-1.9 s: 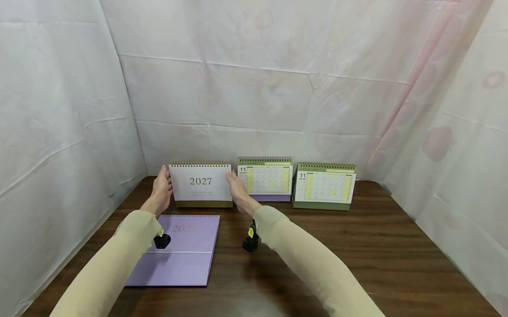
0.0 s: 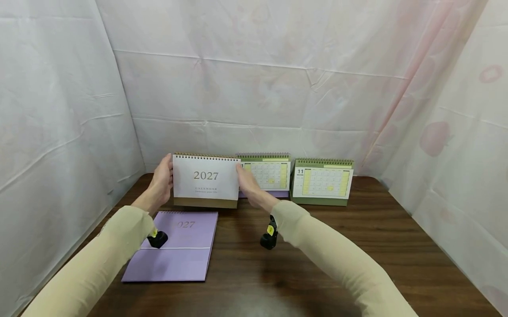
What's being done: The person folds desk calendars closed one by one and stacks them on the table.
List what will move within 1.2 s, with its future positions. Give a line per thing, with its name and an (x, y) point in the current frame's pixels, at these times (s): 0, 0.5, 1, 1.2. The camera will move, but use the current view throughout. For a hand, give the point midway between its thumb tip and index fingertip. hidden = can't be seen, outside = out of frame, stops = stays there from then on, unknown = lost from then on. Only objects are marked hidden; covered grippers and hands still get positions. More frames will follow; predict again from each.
white 2027 desk calendar with tan base: (206, 181) (212, 183) (222, 183) hidden
left hand: (166, 159) (175, 159) (186, 158) unknown
right hand: (236, 165) (243, 166) (254, 166) unknown

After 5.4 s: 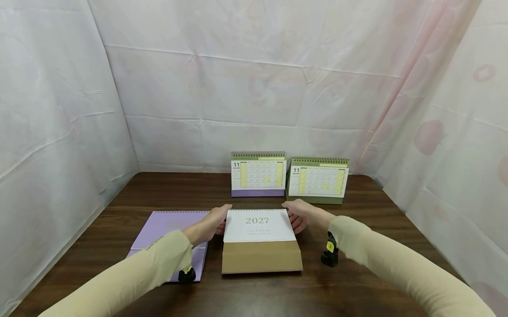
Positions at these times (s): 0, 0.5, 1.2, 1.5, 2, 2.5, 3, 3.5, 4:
left hand: (227, 211) (248, 221) unknown
right hand: (284, 212) (273, 212) (259, 234) (258, 236) (258, 237) (259, 233) (285, 219) (289, 218) (284, 217)

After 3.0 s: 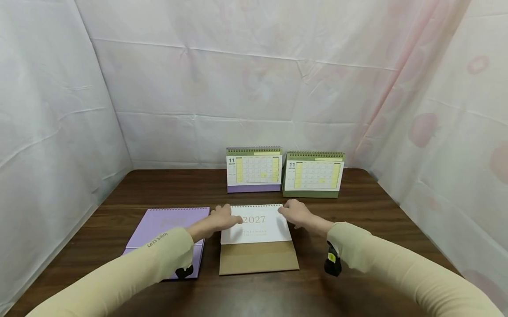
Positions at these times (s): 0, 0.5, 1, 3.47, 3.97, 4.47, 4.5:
white 2027 desk calendar with tan base: (256, 238) (256, 237) (252, 233) (164, 239) (163, 241) stops
left hand: (234, 216) (228, 214) (223, 208) unknown
right hand: (281, 215) (285, 213) (280, 212) (202, 215) (202, 216) (213, 203) unknown

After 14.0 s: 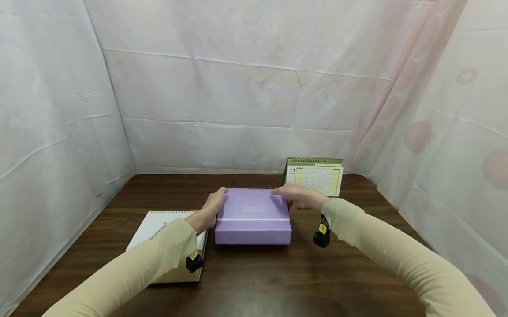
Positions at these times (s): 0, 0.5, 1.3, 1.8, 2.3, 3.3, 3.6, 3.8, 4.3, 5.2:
purple desk calendar: (253, 216) (253, 222) (252, 228) (253, 229) (254, 231) (253, 234) stops
left hand: (224, 195) (221, 200) (223, 205) (223, 205) (238, 200) (249, 236) unknown
right hand: (274, 194) (274, 201) (275, 208) (277, 209) (273, 199) (252, 229) unknown

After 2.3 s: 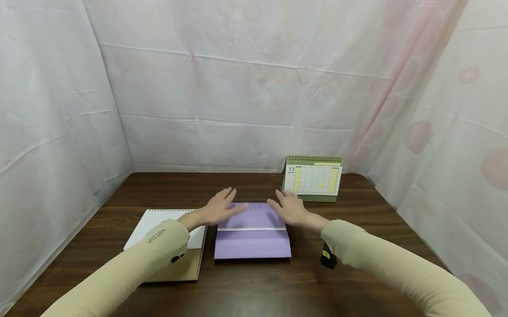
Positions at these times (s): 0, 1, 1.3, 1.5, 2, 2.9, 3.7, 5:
left hand: (237, 199) (248, 236) unknown
right hand: (272, 198) (250, 229) unknown

